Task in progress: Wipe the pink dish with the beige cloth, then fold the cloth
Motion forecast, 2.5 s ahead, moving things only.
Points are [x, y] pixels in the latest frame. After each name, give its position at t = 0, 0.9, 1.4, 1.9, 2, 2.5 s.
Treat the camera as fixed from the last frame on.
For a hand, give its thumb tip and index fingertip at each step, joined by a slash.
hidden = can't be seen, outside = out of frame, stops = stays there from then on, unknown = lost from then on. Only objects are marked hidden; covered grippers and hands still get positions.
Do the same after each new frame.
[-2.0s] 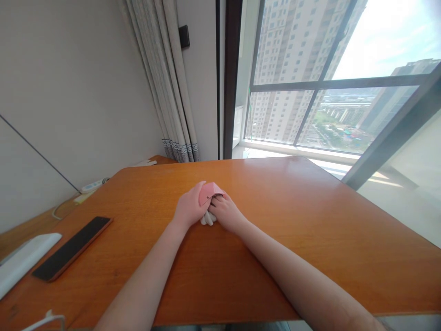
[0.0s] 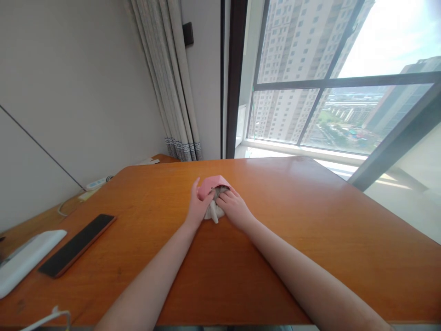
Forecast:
pink dish: [214, 185] [213, 193] [202, 183] [219, 203] [212, 193] [220, 202]
beige cloth: [215, 207] [248, 176] [207, 205] [229, 193] [222, 191] [229, 191]
left hand: [213, 193]/[202, 179] [205, 187]/[206, 187] [199, 186]/[213, 188] [216, 193]/[222, 190] [211, 190]/[214, 185] [209, 188]/[222, 185]
right hand: [217, 203]/[216, 205] [245, 188]/[248, 176] [217, 213]/[203, 200] [229, 195]/[224, 188] [223, 199]/[220, 188] [231, 193]/[224, 188]

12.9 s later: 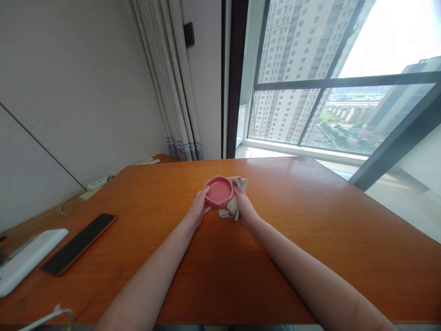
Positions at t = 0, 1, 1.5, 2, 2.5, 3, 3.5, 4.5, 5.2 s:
pink dish: [219, 191] [206, 187] [249, 185] [292, 183] [294, 187] stops
beige cloth: [234, 200] [225, 210] [230, 209] [228, 206] [228, 206] [208, 196] [213, 201] [217, 200] [217, 200]
left hand: [210, 188]/[212, 188] [195, 187]/[197, 185] [225, 200]/[225, 195] [231, 218]/[230, 217] [226, 217]/[228, 217] [184, 191]/[177, 188] [223, 210]/[223, 202] [189, 209]/[195, 210] [197, 204]/[204, 200]

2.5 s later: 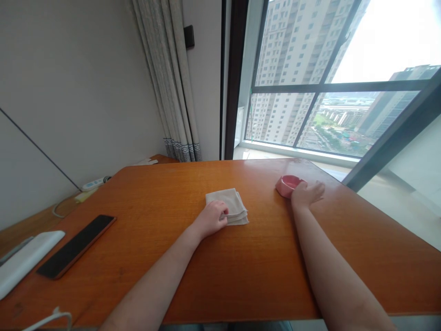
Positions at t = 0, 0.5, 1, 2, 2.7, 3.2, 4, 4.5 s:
beige cloth: [228, 206] [208, 196] [214, 201] [216, 201] [217, 200] [217, 203] [217, 202] [207, 198]
left hand: [226, 218]/[228, 217] [185, 192]/[178, 189] [223, 211]/[223, 202] [189, 210]/[195, 211] [197, 205]/[204, 201] [216, 206]/[214, 196] [195, 200]/[190, 202] [179, 192]/[171, 187]
right hand: [302, 183]/[312, 177] [218, 214]/[217, 202] [226, 205]/[226, 201] [240, 209]/[235, 212] [231, 209]/[236, 212] [228, 198]/[228, 197] [226, 201]/[234, 191] [228, 202]/[232, 192]

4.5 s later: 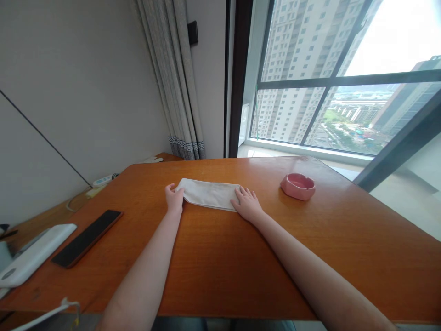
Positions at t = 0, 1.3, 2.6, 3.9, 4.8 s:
beige cloth: [210, 195] [214, 198] [295, 224] [343, 231] [343, 231]
left hand: [183, 189]/[175, 184] [232, 207]/[232, 200] unknown
right hand: [231, 200]/[235, 190] [230, 206]/[229, 192] [282, 228]/[276, 212] [221, 198]/[220, 193] [227, 194]/[224, 189]

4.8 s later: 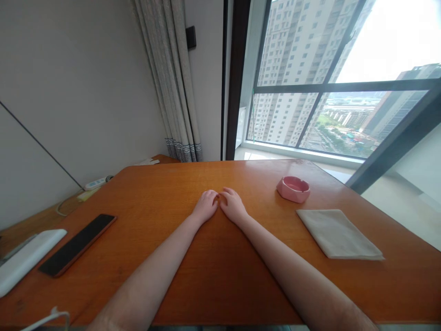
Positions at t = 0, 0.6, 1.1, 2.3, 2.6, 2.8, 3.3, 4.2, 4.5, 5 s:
pink dish: [293, 189] [288, 187] [226, 195] [136, 196] [141, 195] stops
beige cloth: [336, 234] [336, 234] [336, 234] [280, 224] [267, 222] [207, 233] [121, 240] stops
left hand: [215, 201]/[219, 198] [216, 200]/[220, 199] [228, 210]/[227, 205] [168, 188]/[162, 182] [241, 229]/[248, 224] [222, 241]/[228, 225] [140, 231]/[143, 228] [226, 200]/[226, 195] [226, 200]/[226, 194] [194, 185]/[193, 176]
right hand: [224, 198]/[220, 192] [281, 192]/[286, 192] [227, 207]/[227, 204] unknown

